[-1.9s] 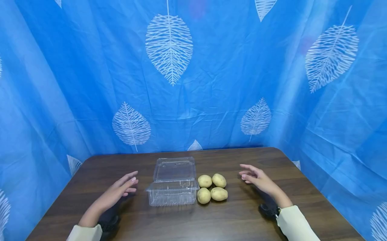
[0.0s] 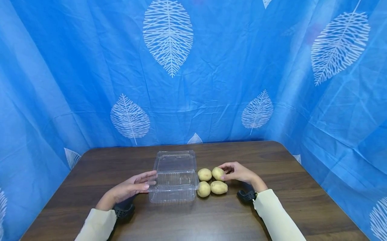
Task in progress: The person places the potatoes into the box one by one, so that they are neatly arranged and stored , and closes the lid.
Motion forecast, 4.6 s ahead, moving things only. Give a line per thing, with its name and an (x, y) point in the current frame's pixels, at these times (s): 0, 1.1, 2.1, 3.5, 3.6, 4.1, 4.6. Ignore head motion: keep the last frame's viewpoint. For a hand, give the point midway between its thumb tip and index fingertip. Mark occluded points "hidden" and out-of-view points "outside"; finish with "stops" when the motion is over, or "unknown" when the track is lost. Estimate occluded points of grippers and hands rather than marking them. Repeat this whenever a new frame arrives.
clear plastic clamshell box: (174, 178) (174, 173) (174, 169) stops
yellow potato: (218, 173) (220, 167) (217, 162) (201, 165) (199, 166) (192, 167) (187, 169)
right hand: (221, 175) (222, 168) (218, 163) (201, 165) (199, 165) (192, 167) (186, 169)

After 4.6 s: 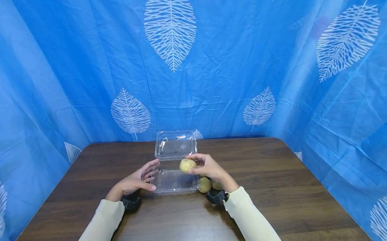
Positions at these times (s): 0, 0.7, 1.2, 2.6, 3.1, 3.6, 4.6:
yellow potato: (188, 166) (182, 168) (179, 170) (170, 177) (168, 181) (165, 183) (164, 184)
right hand: (188, 166) (182, 169) (179, 170) (169, 177) (167, 183) (165, 185) (164, 183)

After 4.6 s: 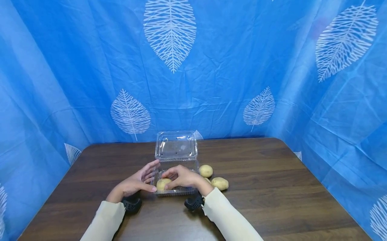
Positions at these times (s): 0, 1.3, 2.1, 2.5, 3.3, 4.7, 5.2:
right hand: (165, 184) (176, 173) (184, 172) (189, 170) (203, 168) (218, 176) (221, 181)

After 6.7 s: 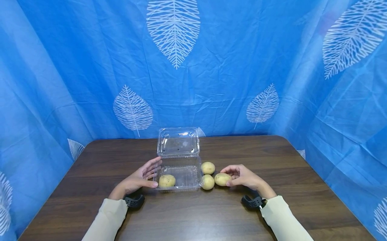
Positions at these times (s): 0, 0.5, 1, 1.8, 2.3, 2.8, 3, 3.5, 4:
oblong yellow potato: (223, 179) (223, 178) (221, 173) (214, 169) (209, 167) (204, 166) (202, 166) (197, 165) (193, 166)
right hand: (226, 180) (225, 178) (223, 173) (216, 169) (210, 167) (205, 166) (203, 166) (199, 166) (194, 166)

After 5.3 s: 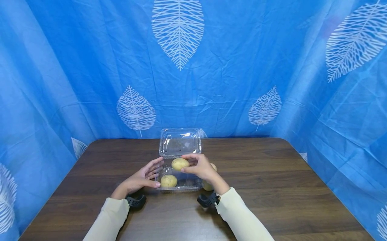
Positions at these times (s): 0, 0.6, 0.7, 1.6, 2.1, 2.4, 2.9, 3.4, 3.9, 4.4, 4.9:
oblong yellow potato: (180, 164) (176, 164) (176, 164) (173, 167) (170, 169) stops
right hand: (182, 165) (179, 165) (178, 166) (175, 168) (172, 169) (172, 169) (173, 170) (174, 169) (176, 167) (182, 166) (191, 164)

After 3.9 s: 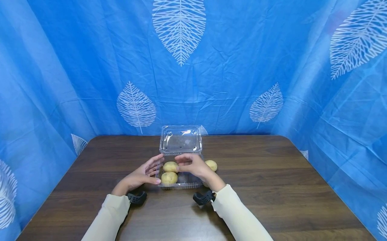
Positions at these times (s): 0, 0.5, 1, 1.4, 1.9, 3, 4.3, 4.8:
yellow potato: (211, 165) (211, 165) (211, 165) (211, 165) (211, 165) (211, 165) (214, 163) (215, 158)
right hand: (177, 165) (183, 163) (191, 162) (200, 158) (208, 158) (212, 163) (214, 164) (215, 158)

